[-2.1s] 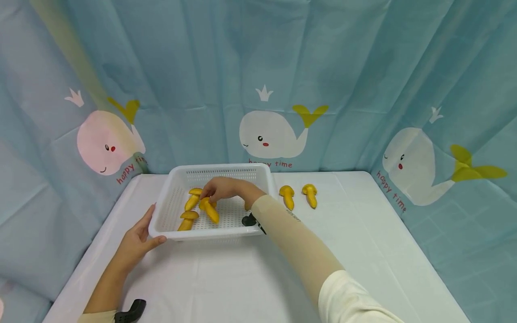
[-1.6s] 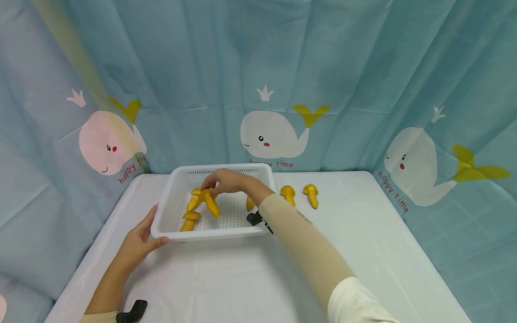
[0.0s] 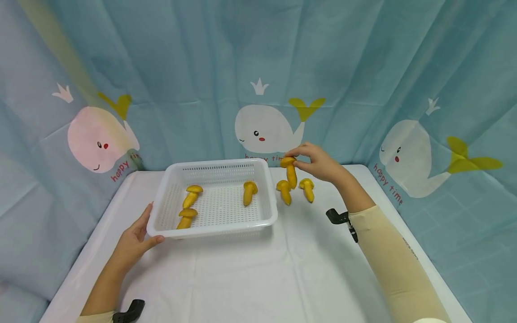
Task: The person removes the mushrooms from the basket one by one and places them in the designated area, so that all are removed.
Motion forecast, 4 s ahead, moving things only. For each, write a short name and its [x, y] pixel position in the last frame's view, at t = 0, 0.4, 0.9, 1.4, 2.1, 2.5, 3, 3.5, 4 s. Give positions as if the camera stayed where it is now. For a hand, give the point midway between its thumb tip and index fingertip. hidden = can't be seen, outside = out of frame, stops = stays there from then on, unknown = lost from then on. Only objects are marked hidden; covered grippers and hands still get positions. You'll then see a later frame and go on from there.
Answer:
yellow toy mushroom: [290, 171] [311, 172] [325, 175] [327, 182] stops
right hand: [284, 161] [306, 163] [319, 165] [321, 171] [323, 177] [322, 178] [324, 168] [305, 148] [270, 139]

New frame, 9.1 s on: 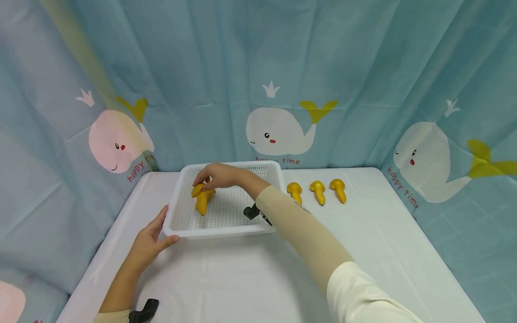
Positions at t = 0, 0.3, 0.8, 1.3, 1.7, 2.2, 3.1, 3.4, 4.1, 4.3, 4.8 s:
yellow toy mushroom: [200, 198] [208, 189] [232, 184] [257, 189] [273, 197] [288, 207] [304, 214] [306, 214] [305, 218] stops
right hand: [191, 190] [198, 179] [225, 173] [253, 178] [271, 186] [287, 196] [302, 203] [303, 204] [300, 208] stops

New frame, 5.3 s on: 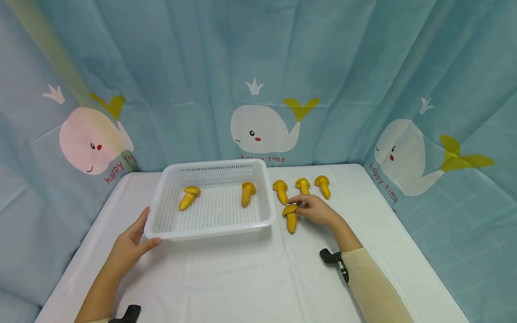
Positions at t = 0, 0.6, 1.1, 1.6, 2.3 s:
right hand: [288, 208] [289, 198] [279, 175] [245, 152] [194, 154]

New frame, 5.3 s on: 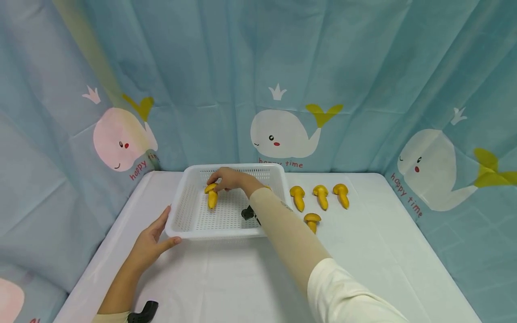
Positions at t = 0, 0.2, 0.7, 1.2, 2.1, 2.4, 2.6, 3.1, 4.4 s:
yellow toy mushroom: [212, 196] [212, 191] [215, 183] [221, 180] [251, 183] [262, 184] [273, 185] [302, 193] [337, 214]
right hand: [203, 189] [204, 185] [206, 176] [212, 171] [244, 172] [256, 173] [266, 175] [296, 183] [331, 206]

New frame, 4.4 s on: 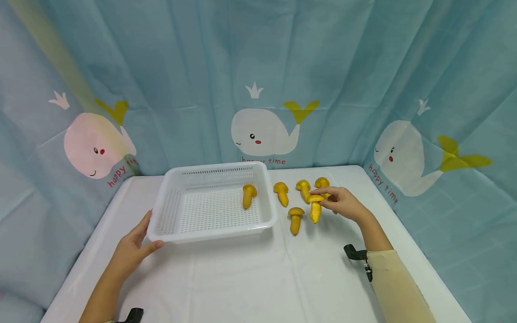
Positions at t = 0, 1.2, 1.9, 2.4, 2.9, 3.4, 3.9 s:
yellow toy mushroom: [316, 207] [317, 216] stops
right hand: [311, 200] [312, 209] [312, 211] [314, 206] [309, 182] [287, 156] [255, 146]

